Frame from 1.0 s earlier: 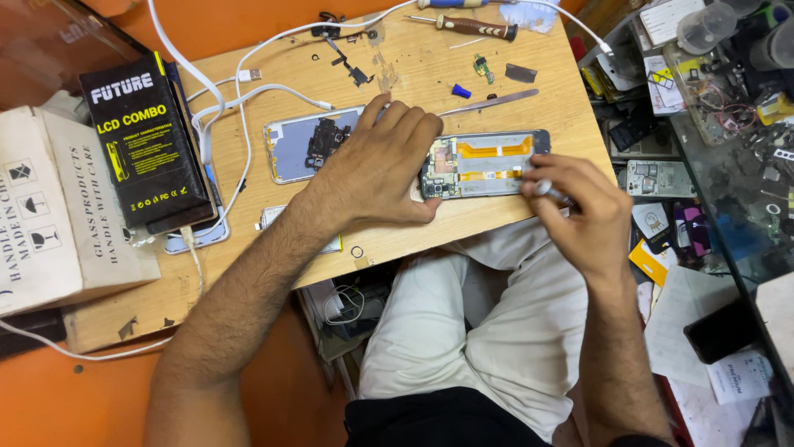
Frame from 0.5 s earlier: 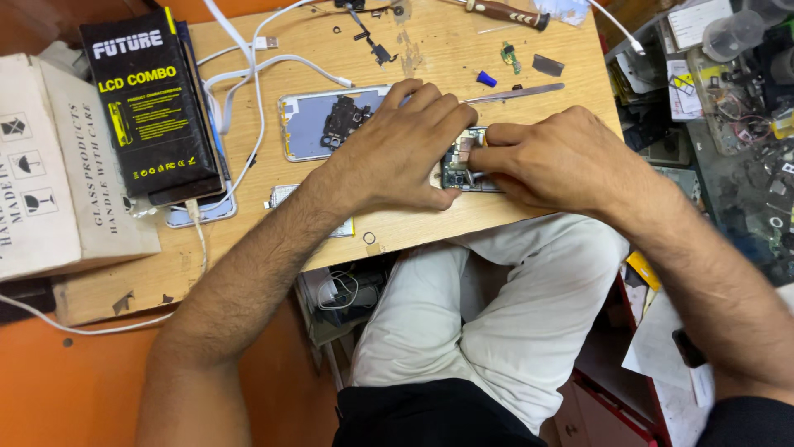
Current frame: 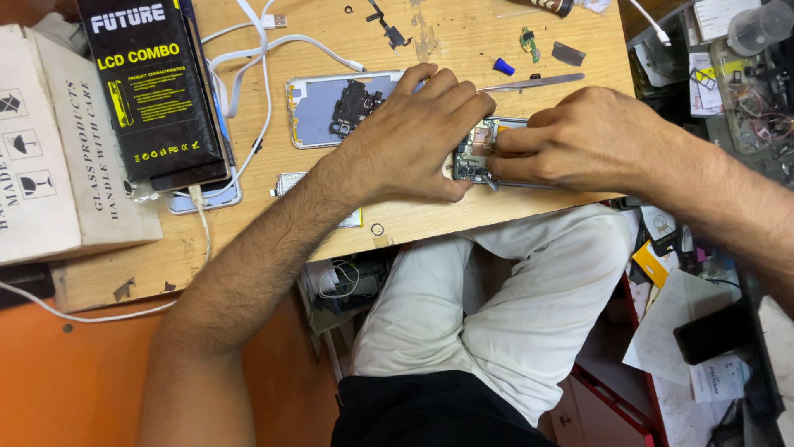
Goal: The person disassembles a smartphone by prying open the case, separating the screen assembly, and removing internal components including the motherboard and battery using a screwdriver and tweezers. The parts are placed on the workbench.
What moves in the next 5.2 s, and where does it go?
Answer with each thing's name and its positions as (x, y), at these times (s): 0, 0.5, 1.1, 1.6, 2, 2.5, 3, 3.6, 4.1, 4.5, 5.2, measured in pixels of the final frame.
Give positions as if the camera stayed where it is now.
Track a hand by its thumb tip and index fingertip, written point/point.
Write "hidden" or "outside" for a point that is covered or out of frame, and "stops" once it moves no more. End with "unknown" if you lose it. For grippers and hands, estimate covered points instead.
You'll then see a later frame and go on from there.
silver precision screwdriver: (493, 181) (487, 180) (508, 189) (482, 186) (503, 183) (554, 184) (529, 173) (519, 157) (527, 157) (541, 181) (641, 129)
left hand: (460, 186)/(483, 108) (458, 185)/(484, 114) (462, 187)/(483, 112) (461, 187)/(483, 109) (463, 188)/(481, 110) (464, 186)/(483, 108) (466, 188)/(487, 105) (466, 188)/(478, 110) (467, 189)/(479, 113) (471, 191)/(480, 114) (493, 189)/(503, 170)
right hand: (533, 166)/(492, 155) (518, 156)/(473, 160) (547, 171)/(502, 164) (520, 165)/(474, 163) (529, 170)/(494, 158) (573, 179)/(562, 159) (512, 186)/(513, 166) (509, 179)/(514, 166) (509, 178)/(514, 160) (516, 191)/(524, 177) (613, 147)/(634, 122)

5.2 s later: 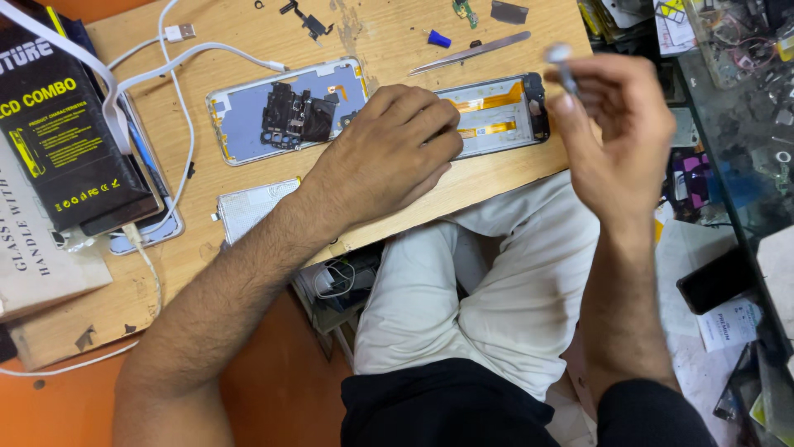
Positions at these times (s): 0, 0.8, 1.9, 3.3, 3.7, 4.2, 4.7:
silver precision screwdriver: (567, 78) (461, 60) (475, 69) stops
metal tweezers: (473, 52) (473, 52) (650, 116) (550, 164) (544, 158) (551, 176) (554, 171)
right hand: (554, 101)/(570, 70) (509, 41)/(504, 35) (699, 112)/(725, 91) (498, 161)/(507, 155) (492, 158)/(507, 154) (503, 161)/(517, 160) (510, 159)/(523, 159)

